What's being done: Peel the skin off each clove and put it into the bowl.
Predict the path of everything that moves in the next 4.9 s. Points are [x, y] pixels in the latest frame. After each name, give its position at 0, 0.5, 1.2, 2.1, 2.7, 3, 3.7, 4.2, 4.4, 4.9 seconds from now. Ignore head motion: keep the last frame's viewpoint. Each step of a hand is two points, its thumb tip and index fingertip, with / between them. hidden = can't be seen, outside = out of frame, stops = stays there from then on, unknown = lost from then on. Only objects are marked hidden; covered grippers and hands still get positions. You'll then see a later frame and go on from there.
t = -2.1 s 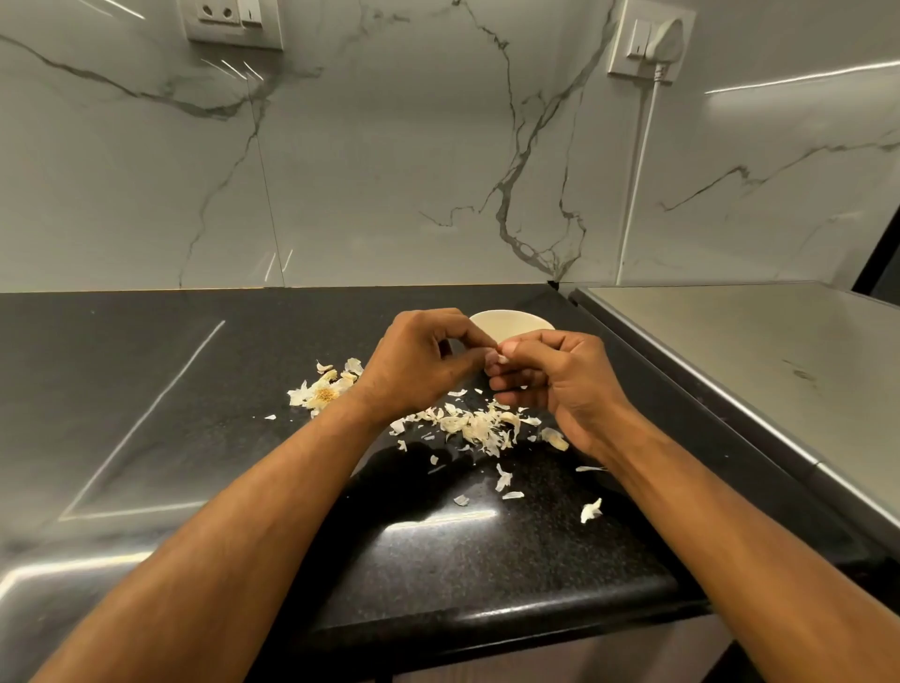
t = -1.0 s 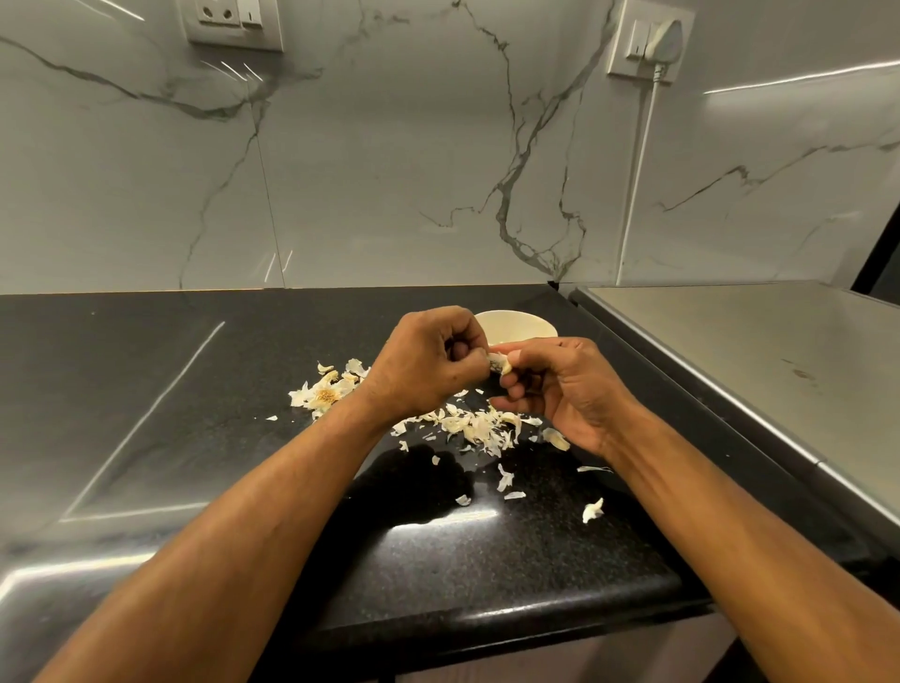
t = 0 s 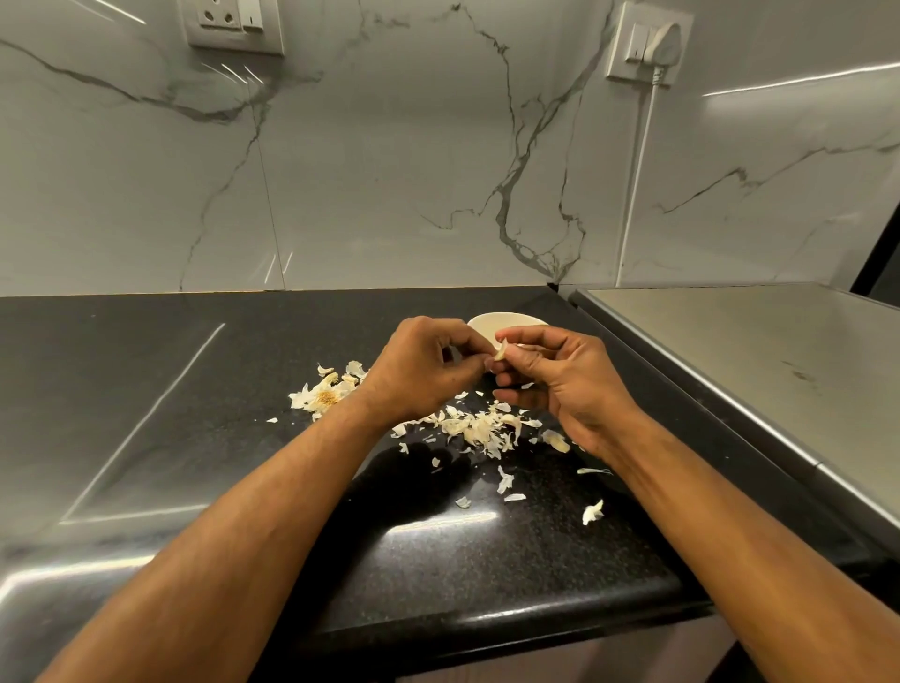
small garlic clove: [501, 351] [501, 352] [508, 364] [494, 350] [503, 351] [504, 355] [512, 356] [516, 341] [525, 321] hidden
left hand: [488, 358]/[495, 355] [487, 360]/[489, 365] [468, 354]/[462, 363] [487, 345]/[486, 355] [481, 348]/[484, 361] [475, 346]/[480, 357] [467, 361]/[467, 370] [483, 389]/[466, 386] [475, 381]/[478, 380] [482, 382]/[483, 378]
right hand: [504, 353]/[493, 339] [503, 357]/[494, 342] [504, 362]/[499, 357] [504, 349]/[495, 344] [510, 343]/[494, 353] [509, 344]/[492, 351] [511, 342]/[496, 346] [516, 344]/[520, 335] [528, 321]/[529, 316] [541, 326]/[537, 320]

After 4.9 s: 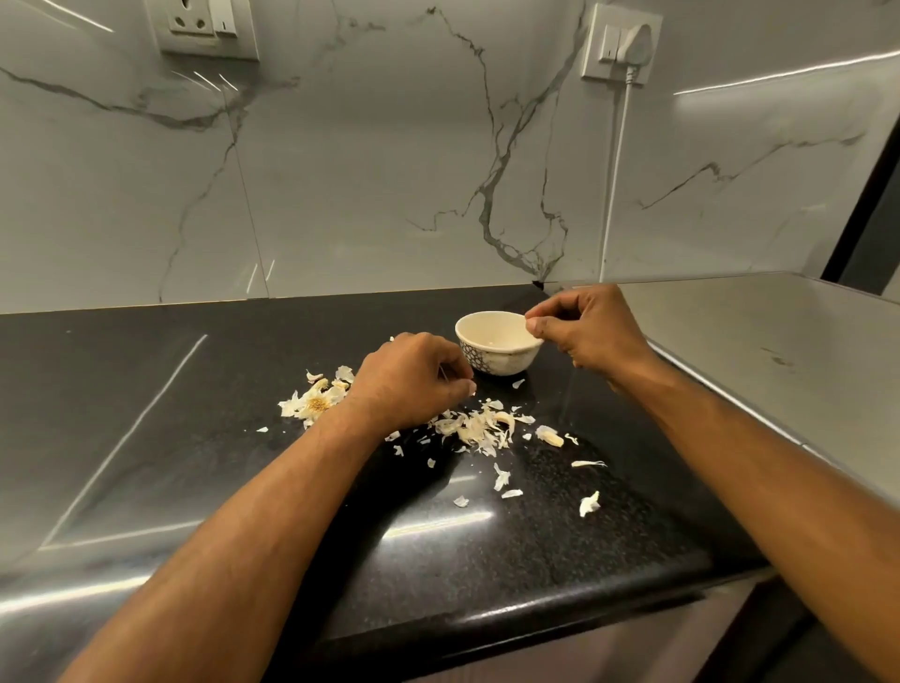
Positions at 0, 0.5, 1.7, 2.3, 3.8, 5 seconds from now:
plump garlic clove: [550, 437] [544, 431] [499, 378] [505, 369] [512, 375] [519, 366]
left hand: [474, 381]/[475, 378] [481, 385]/[483, 385] [492, 377]/[491, 386] [489, 370]/[491, 376] [510, 377]/[512, 380] [489, 377]/[492, 384]
right hand: [529, 323]/[526, 318] [537, 437]/[537, 433] [502, 390]/[499, 379] [511, 388]/[502, 381] [512, 370]/[512, 370] [520, 366]/[518, 366]

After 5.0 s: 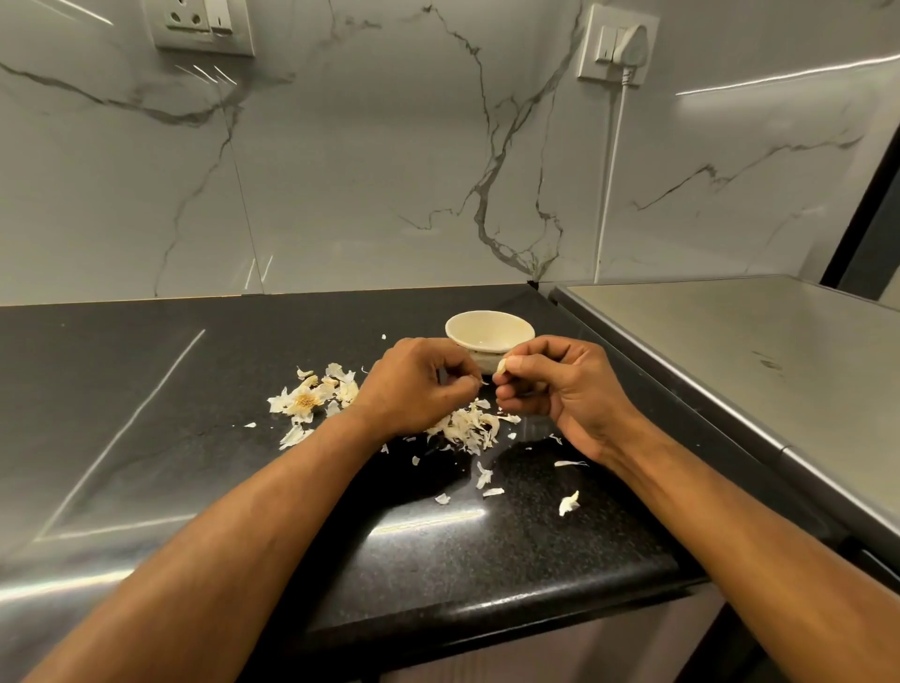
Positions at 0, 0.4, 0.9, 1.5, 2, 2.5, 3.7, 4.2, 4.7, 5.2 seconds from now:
left hand: [475, 376]/[478, 383] [498, 370]/[502, 367] [490, 363]/[482, 375] [474, 370]/[471, 382] [498, 369]/[498, 362] [495, 374]/[496, 384] [487, 356]/[490, 365] [490, 359]/[493, 367] [491, 350]/[490, 365] [493, 351]/[496, 365]
right hand: [505, 366]/[503, 365] [505, 365]/[507, 363] [500, 365]/[504, 366] [511, 367]/[510, 364] [509, 361]/[501, 353] [503, 368]/[501, 369] [503, 370]/[495, 363] [506, 368]/[498, 358] [512, 361]/[505, 346] [508, 363]/[501, 352]

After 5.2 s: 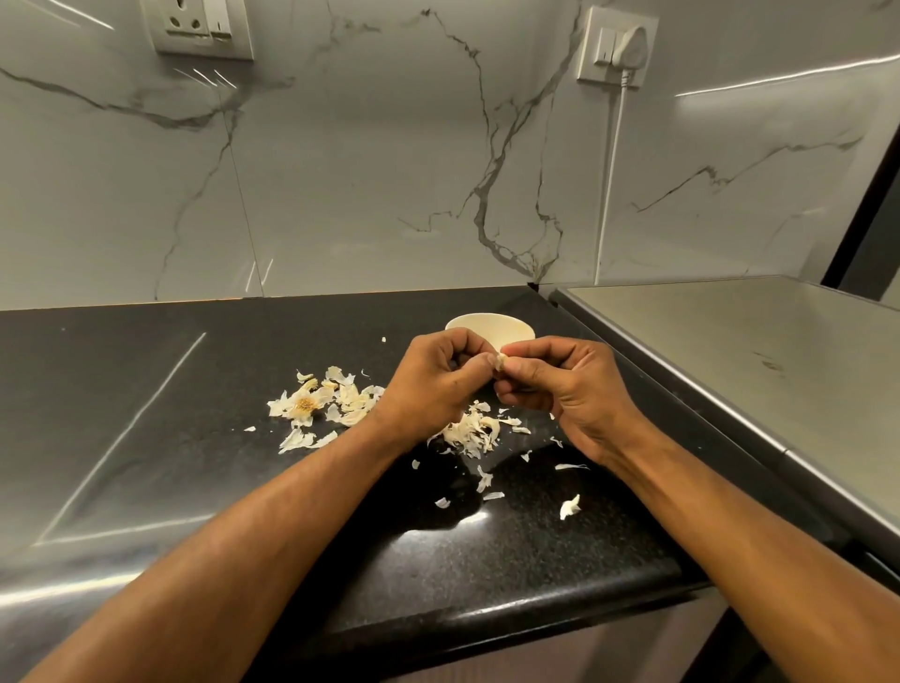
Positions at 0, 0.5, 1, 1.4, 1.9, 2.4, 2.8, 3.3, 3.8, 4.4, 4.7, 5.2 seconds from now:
plump garlic clove: [501, 362] [500, 364] [496, 369] [496, 381] [495, 375] [505, 362] [519, 349] hidden hidden hidden hidden hidden
slender garlic clove: hidden hidden hidden hidden hidden hidden hidden hidden [491, 420] [480, 407] [478, 385] [483, 382]
left hand: [493, 354]/[496, 368] [487, 348]/[494, 366] [488, 361]/[494, 369] [481, 373]/[486, 382] [487, 371]/[487, 378] [474, 366]/[472, 374] [465, 381]/[476, 377] [459, 381]/[474, 381] [456, 379]/[469, 378] [456, 379]/[468, 378] [473, 387]/[477, 387] [482, 382]/[482, 386]
right hand: [508, 366]/[501, 355] [510, 367]/[501, 357] [504, 371]/[499, 363] [503, 386]/[495, 378] [505, 378]/[490, 361] [509, 367]/[499, 356] [521, 353]/[525, 342] [521, 310]/[516, 294] [485, 417]/[481, 407] [482, 401]/[473, 401] [477, 390]/[474, 378] [485, 386]/[484, 378]

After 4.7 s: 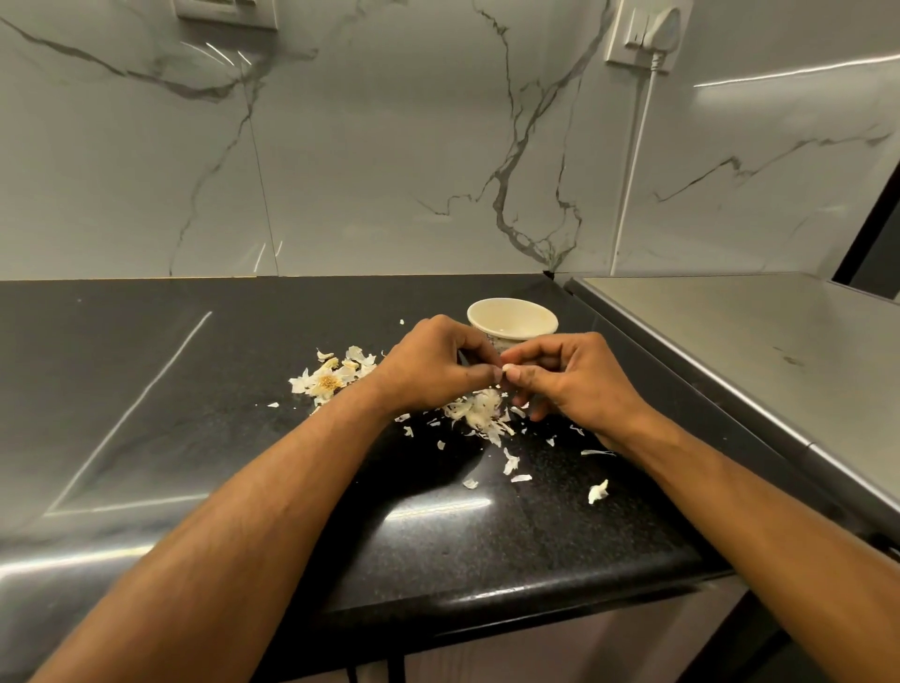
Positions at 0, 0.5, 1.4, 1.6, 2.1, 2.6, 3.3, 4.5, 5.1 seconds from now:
slender garlic clove: [503, 369] [509, 365] [518, 357] [522, 349] [545, 336] [529, 358] [520, 356] [528, 355] [535, 357]
left hand: [498, 371]/[503, 371] [509, 365]/[508, 370] [521, 358]/[505, 367] [514, 356]/[504, 363] [507, 369]/[509, 376] [517, 392]/[498, 389] [510, 354]/[512, 355] [511, 349]/[515, 353] [510, 356]/[506, 364]
right hand: [503, 374]/[500, 362] [511, 369]/[510, 362] [521, 364]/[518, 355] [532, 355]/[520, 350] [552, 335]/[536, 335] [528, 353]/[525, 355] [526, 364]/[519, 351] [537, 360]/[526, 352] [532, 361]/[534, 357]

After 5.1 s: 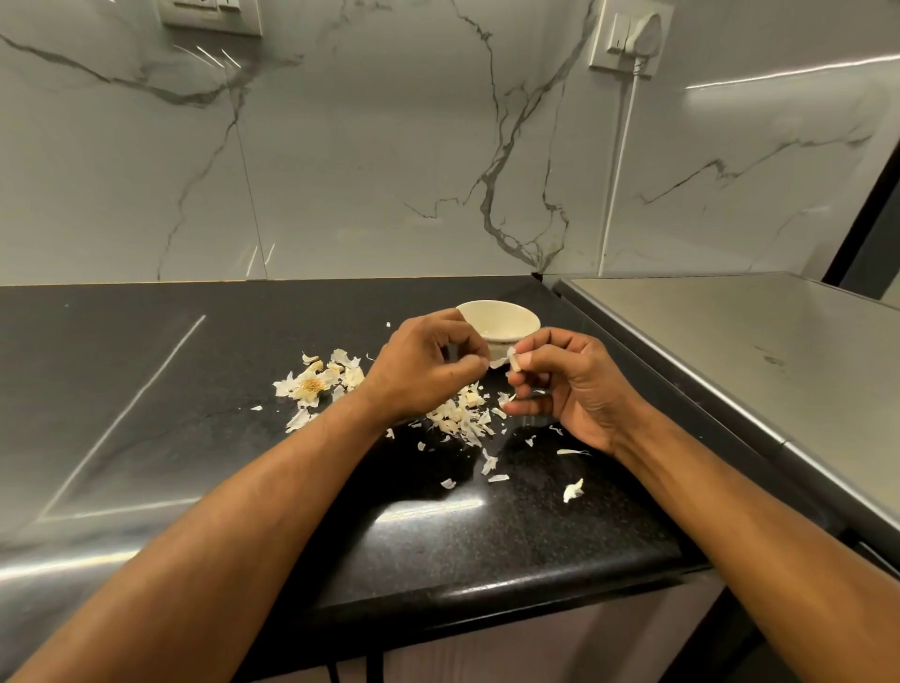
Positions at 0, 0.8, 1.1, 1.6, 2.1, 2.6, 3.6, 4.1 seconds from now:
slender garlic clove: [513, 359] [506, 351] [511, 348] [510, 351] [520, 339] [516, 341] [526, 346] hidden
left hand: [489, 358]/[486, 366] [495, 345]/[495, 357] [506, 342]/[505, 358] [503, 349]/[499, 359] [507, 339]/[514, 352] [498, 337]/[508, 348] [472, 353]/[470, 359] [450, 358]/[461, 360]
right hand: [511, 363]/[511, 359] [516, 356]/[503, 351] [523, 349]/[508, 345] [518, 349]/[508, 349] [526, 344]/[519, 336] [522, 347]/[514, 336] [526, 351]/[526, 318] [517, 302]/[503, 294]

